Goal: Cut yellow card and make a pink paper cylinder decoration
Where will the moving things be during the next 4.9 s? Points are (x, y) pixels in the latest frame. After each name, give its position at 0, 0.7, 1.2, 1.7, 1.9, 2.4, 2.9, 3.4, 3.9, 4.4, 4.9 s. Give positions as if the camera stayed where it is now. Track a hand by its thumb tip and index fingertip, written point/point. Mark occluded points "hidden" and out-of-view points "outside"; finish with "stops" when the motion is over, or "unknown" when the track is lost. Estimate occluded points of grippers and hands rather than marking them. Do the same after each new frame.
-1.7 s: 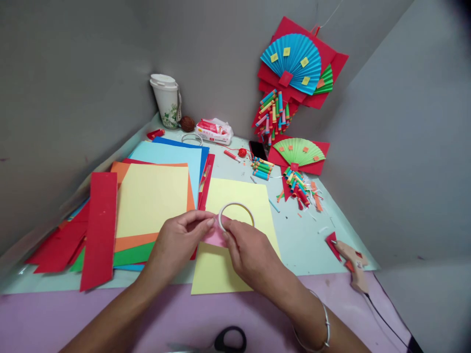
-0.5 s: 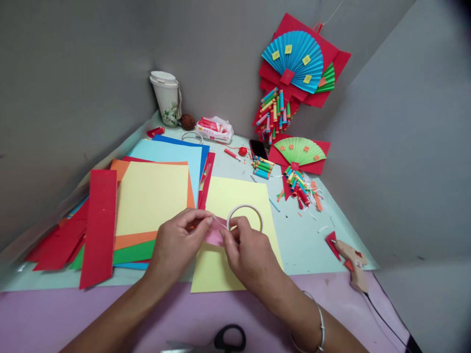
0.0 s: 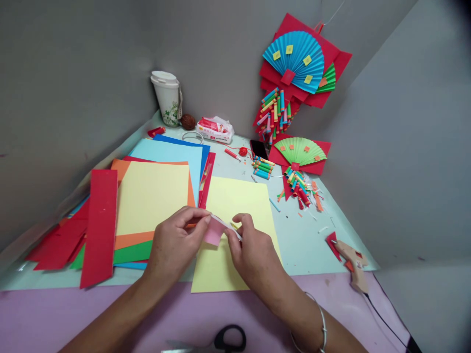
pink paper with blue edges: (213, 232) (211, 231) (212, 232) (213, 233) (213, 233) (214, 234) (214, 237) (214, 241) (218, 247) stops
thin roll of tape: (232, 229) (226, 225) (230, 225) hidden hidden hidden hidden hidden hidden (247, 244) (248, 246)
left hand: (210, 217)/(211, 219) (206, 213)/(203, 216) (206, 214)/(203, 217) (206, 215)/(203, 219) (206, 215)/(203, 219) (208, 215)/(204, 219) (214, 217)/(211, 221) (218, 221)/(216, 228) (225, 227)/(223, 233) (220, 221)/(213, 232) (220, 223)/(213, 233)
right hand: (230, 231)/(232, 224) (229, 231)/(230, 225) (232, 227)/(228, 222) (232, 227)/(227, 228) (232, 228)/(228, 228) (234, 227)/(231, 230) (235, 228)/(230, 231) (237, 228)/(231, 232) (226, 232)/(225, 235) (240, 230)/(234, 234) (241, 230)/(236, 234)

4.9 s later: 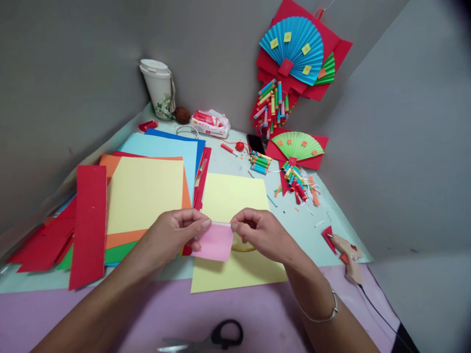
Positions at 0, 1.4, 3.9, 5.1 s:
pink paper with blue edges: (213, 242) (207, 250) (188, 233) (200, 245)
thin roll of tape: (244, 242) (233, 243) (214, 219) (223, 231)
black-handled scissors: (208, 343) (208, 343) hidden (222, 268)
left hand: (215, 220)/(208, 230) (222, 233)/(219, 238) (207, 212)/(204, 218) (215, 223)/(211, 231)
right hand: (237, 227)/(232, 231) (226, 231)/(222, 225) unknown

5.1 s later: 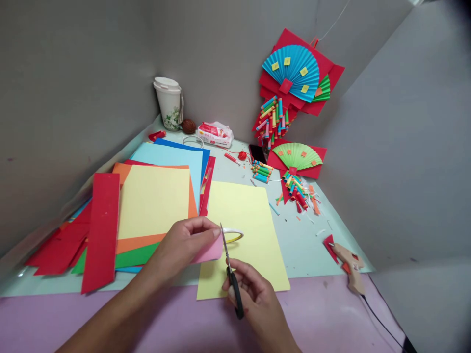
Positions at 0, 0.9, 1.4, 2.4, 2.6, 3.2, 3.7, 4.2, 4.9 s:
pink paper with blue edges: (210, 250) (210, 251) (209, 251) (195, 234) (200, 237) (205, 244) (213, 239) (223, 252) (227, 235)
thin roll of tape: (230, 236) (232, 237) (234, 237) (224, 223) (230, 229) (230, 243) (283, 208) stops
black-handled scissors: (230, 273) (230, 273) (231, 274) (212, 333) stops
left hand: (223, 228)/(219, 237) (223, 228)/(219, 238) (223, 229)/(220, 239) (208, 216)/(208, 221) (215, 220)/(214, 225) (222, 225)/(216, 234) (225, 224)/(220, 225) (233, 234)/(226, 237) (222, 221)/(223, 222)
right hand: (225, 286)/(224, 264) (227, 283)/(223, 266) (230, 288)/(223, 267) outside/(215, 347) (242, 295)/(229, 276) (245, 232)/(226, 222) (289, 199)/(290, 194) (233, 228)/(234, 235) (232, 236)/(236, 236)

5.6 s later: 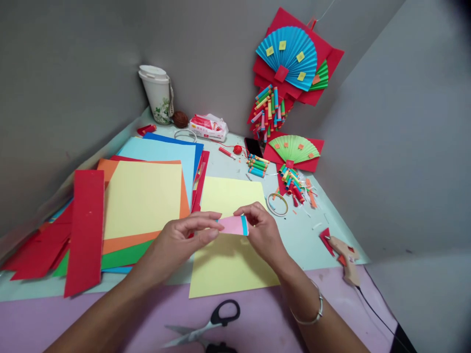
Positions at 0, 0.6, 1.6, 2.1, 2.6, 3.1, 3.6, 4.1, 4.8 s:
pink paper with blue edges: (230, 226) (220, 229) (226, 229) (226, 232) (228, 231) (230, 231) (235, 233) (223, 253) (222, 254)
yellow card sheet: (235, 235) (235, 235) (235, 235) (235, 235) (235, 235) (235, 235) (244, 222) (248, 217) (248, 217)
left hand: (218, 229)/(220, 230) (218, 225)/(213, 225) (223, 232)/(216, 235) (225, 236)/(216, 240) (224, 234)/(217, 239) (216, 246)/(216, 236) (212, 272)/(219, 247) (209, 280)/(218, 256) (212, 281)/(218, 256)
right hand: (239, 223)/(234, 217) (241, 209)/(233, 217) (235, 218)/(235, 224) (234, 220)/(236, 226) (235, 219)/(236, 226) (233, 219)/(234, 224) (234, 221)/(233, 221) (222, 242)/(221, 237) (229, 272)/(221, 264)

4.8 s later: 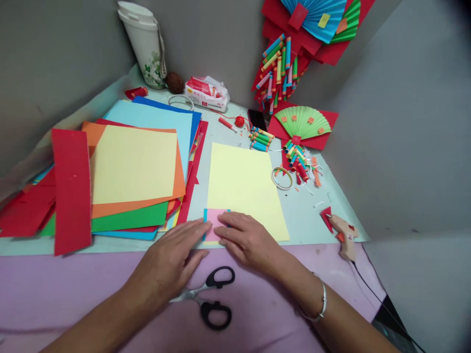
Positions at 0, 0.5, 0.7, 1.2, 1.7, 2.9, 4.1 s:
left hand: (205, 249)/(212, 226) (210, 246)/(212, 220) (209, 245)/(212, 218) (210, 244)/(213, 216) (200, 236)/(209, 209) (196, 240)/(208, 208) (192, 243)/(208, 208)
right hand: (222, 241)/(215, 234) (225, 245)/(215, 233) (227, 245)/(217, 234) (221, 244)/(217, 238) (211, 249)/(207, 227) (216, 255)/(212, 231) (219, 254)/(210, 238)

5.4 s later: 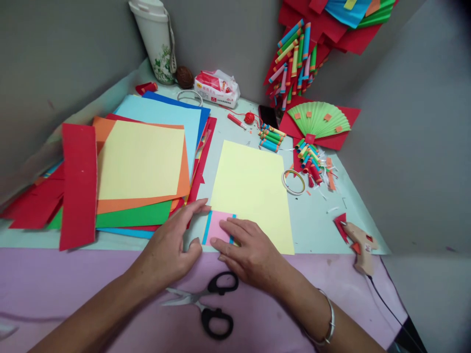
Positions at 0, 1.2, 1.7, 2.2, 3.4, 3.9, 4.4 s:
pink paper with blue edges: (219, 228) (220, 228) (220, 228) (220, 232) (226, 222) (221, 227) (222, 226)
right hand: (222, 257)/(213, 242) (222, 257)/(213, 242) (221, 258)/(214, 240) (237, 247)/(218, 236) (228, 239)/(226, 237) (216, 247)/(216, 252) (214, 251)/(206, 240)

